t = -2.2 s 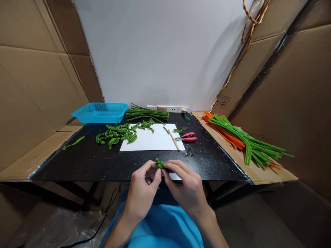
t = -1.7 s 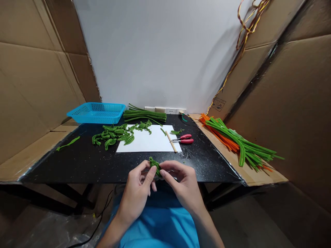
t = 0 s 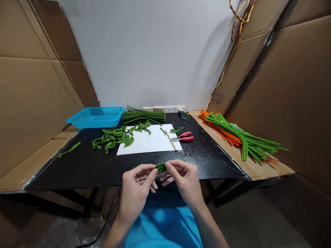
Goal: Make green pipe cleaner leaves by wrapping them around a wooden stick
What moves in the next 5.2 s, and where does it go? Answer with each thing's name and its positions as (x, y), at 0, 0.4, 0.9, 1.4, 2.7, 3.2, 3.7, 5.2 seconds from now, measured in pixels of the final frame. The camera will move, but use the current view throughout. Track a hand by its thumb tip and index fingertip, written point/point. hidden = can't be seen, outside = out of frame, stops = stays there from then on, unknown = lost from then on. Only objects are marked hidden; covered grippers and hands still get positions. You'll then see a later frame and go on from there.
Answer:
green pipe cleaner leaf: (161, 167) (162, 170) (165, 171) (167, 169) (171, 168) (168, 165) (170, 170) (169, 166)
left hand: (160, 170)/(158, 170) (162, 173)/(161, 175) (163, 170)/(159, 177) (164, 170)/(163, 175) (167, 175)/(163, 193) (166, 172)/(163, 190) (167, 175)/(159, 195) (169, 172)/(164, 191)
right hand: (165, 164)/(163, 168) (165, 164)/(163, 172) (164, 167)/(164, 174) (169, 164)/(168, 174) (167, 168)/(165, 168) (172, 163)/(171, 160) (164, 171)/(162, 170) (166, 168)/(164, 162)

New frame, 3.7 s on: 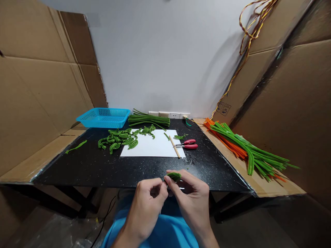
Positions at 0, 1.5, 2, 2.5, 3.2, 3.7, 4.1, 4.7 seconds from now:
green pipe cleaner leaf: (173, 177) (172, 173) (174, 174) (173, 173) (168, 171) (172, 180) (167, 177) (169, 175)
left hand: (170, 181)/(160, 202) (172, 179)/(165, 198) (165, 178)/(165, 194) (170, 178)/(167, 191) (159, 175)/(161, 174) (168, 179)/(170, 191) stops
right hand: (167, 178)/(165, 176) (169, 174)/(168, 168) (173, 168)/(168, 168) (171, 172)/(166, 170) (174, 175)/(174, 162) (178, 177)/(170, 174) (173, 177)/(163, 165) (177, 174)/(169, 168)

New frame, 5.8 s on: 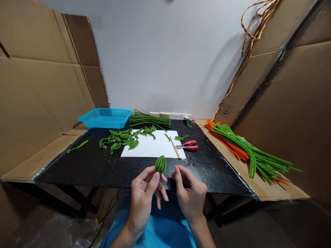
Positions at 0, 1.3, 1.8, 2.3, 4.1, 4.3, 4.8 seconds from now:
green pipe cleaner leaf: (161, 165) hidden hidden (130, 127) (115, 127) (115, 127) (121, 123)
left hand: (160, 173)/(163, 173) (138, 123)/(139, 125) (135, 125)/(136, 127) (132, 123)/(132, 124) (114, 126)/(110, 131) (115, 125)/(111, 130) (116, 118)/(117, 124)
right hand: (177, 171)/(174, 170) (172, 176)/(169, 174) unknown

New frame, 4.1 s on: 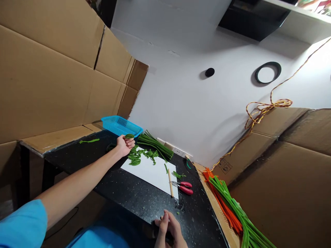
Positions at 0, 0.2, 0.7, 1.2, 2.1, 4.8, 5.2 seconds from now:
green pipe cleaner leaf: (129, 137) (129, 137) (134, 136) (135, 138) (137, 143) hidden hidden
left hand: (128, 136)/(124, 139) (129, 136)/(124, 139) (133, 130)/(131, 135) (137, 134)/(132, 136) (140, 140)/(136, 138) (168, 171)/(169, 170) (167, 165)/(165, 167)
right hand: (166, 213)/(163, 210) (165, 213)/(163, 209) (161, 214)/(159, 211) (162, 214)/(158, 213) (158, 218)/(156, 215) unknown

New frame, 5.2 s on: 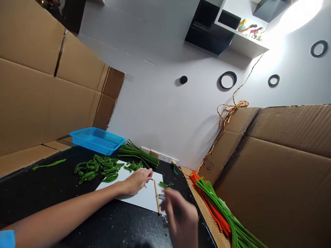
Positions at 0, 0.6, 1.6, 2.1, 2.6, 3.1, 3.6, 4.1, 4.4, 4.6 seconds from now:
left hand: (151, 177)/(149, 180) (146, 167)/(147, 169) (147, 171)/(148, 173) (150, 170)/(148, 174) stops

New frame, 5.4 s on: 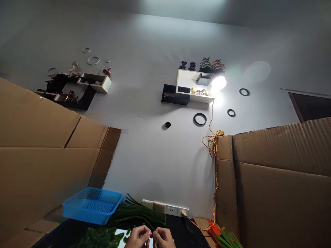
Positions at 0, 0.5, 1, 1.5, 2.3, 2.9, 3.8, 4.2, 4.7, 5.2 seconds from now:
left hand: (152, 230)/(150, 239) (153, 233)/(150, 240) (153, 236)/(149, 242) (152, 234)/(149, 242) (152, 232)/(147, 244) (152, 234)/(148, 246) (151, 229)/(148, 244) (151, 231)/outside (149, 227)/outside (150, 229)/(146, 239)
right hand: (149, 228)/(155, 241) (148, 230)/(155, 243) (149, 233)/(155, 246) (151, 227)/(153, 243) (153, 226)/(151, 230) (155, 223)/(154, 224) (154, 225)/(155, 226) (149, 231)/(149, 238) (148, 231)/(147, 235) (149, 230)/(150, 238)

